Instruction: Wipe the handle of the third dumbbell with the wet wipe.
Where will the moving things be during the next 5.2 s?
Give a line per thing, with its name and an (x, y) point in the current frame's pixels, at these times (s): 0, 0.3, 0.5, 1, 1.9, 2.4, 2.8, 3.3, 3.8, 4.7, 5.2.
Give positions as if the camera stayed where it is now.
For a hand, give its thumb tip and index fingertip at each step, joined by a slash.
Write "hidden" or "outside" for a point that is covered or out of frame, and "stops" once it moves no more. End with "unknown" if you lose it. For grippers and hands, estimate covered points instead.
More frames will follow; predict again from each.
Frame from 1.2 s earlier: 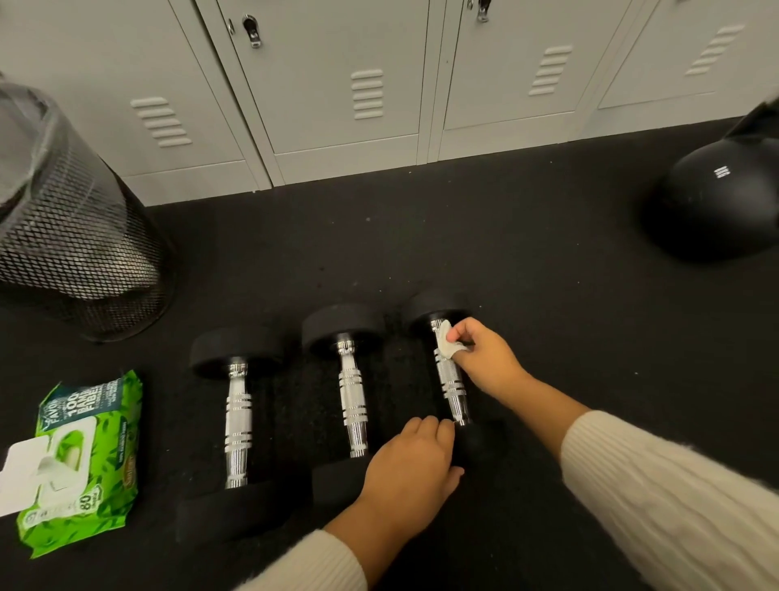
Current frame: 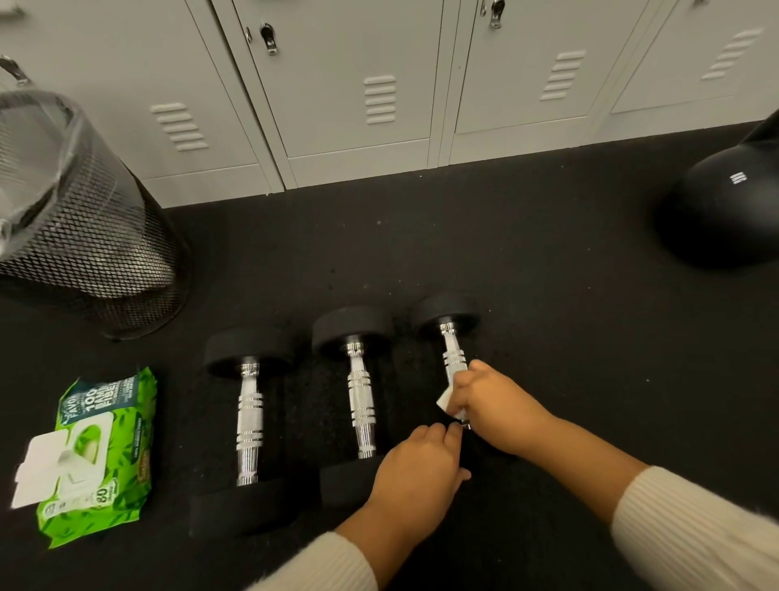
white wet wipe: (449, 401) (476, 405) (473, 336) (475, 402) (366, 385) (349, 376) (345, 419) (375, 365) (372, 438) (254, 388) (216, 407)
left hand: (470, 463)/(462, 411) (472, 462)/(462, 411) (470, 461)/(462, 410) (466, 459)/(458, 408) (363, 502)/(351, 431) (361, 507)/(350, 433) (359, 504)/(346, 436) (358, 504)/(345, 436) (358, 500)/(345, 432) (250, 536)/(231, 475) (255, 544)/(236, 474)
right hand: (460, 409)/(440, 404) (487, 394)/(463, 394) (483, 340)/(463, 327) (490, 409)/(469, 406) (375, 392)/(359, 389) (365, 375)/(350, 375) (352, 428)/(345, 429) (379, 366)/(368, 359) (383, 447)/(374, 447) (267, 393)/(249, 395) (226, 397)/(217, 398)

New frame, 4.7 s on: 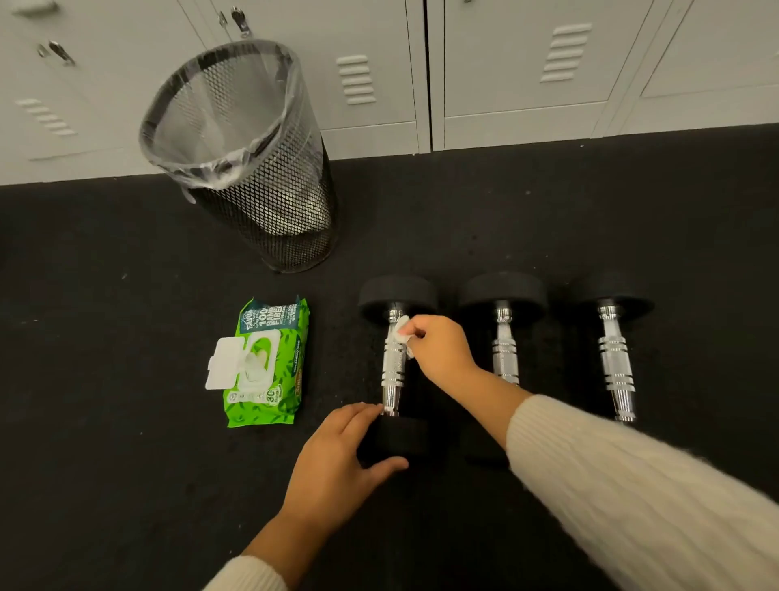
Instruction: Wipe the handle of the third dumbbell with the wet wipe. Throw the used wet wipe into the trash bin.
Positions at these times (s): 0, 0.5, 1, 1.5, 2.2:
white wet wipe: (403, 334) (378, 341) (381, 370) (399, 328) (413, 386)
right hand: (413, 341)/(398, 338) (389, 334)/(378, 334) (378, 389)/(371, 389) (417, 333)/(402, 326) (413, 370)/(403, 373)

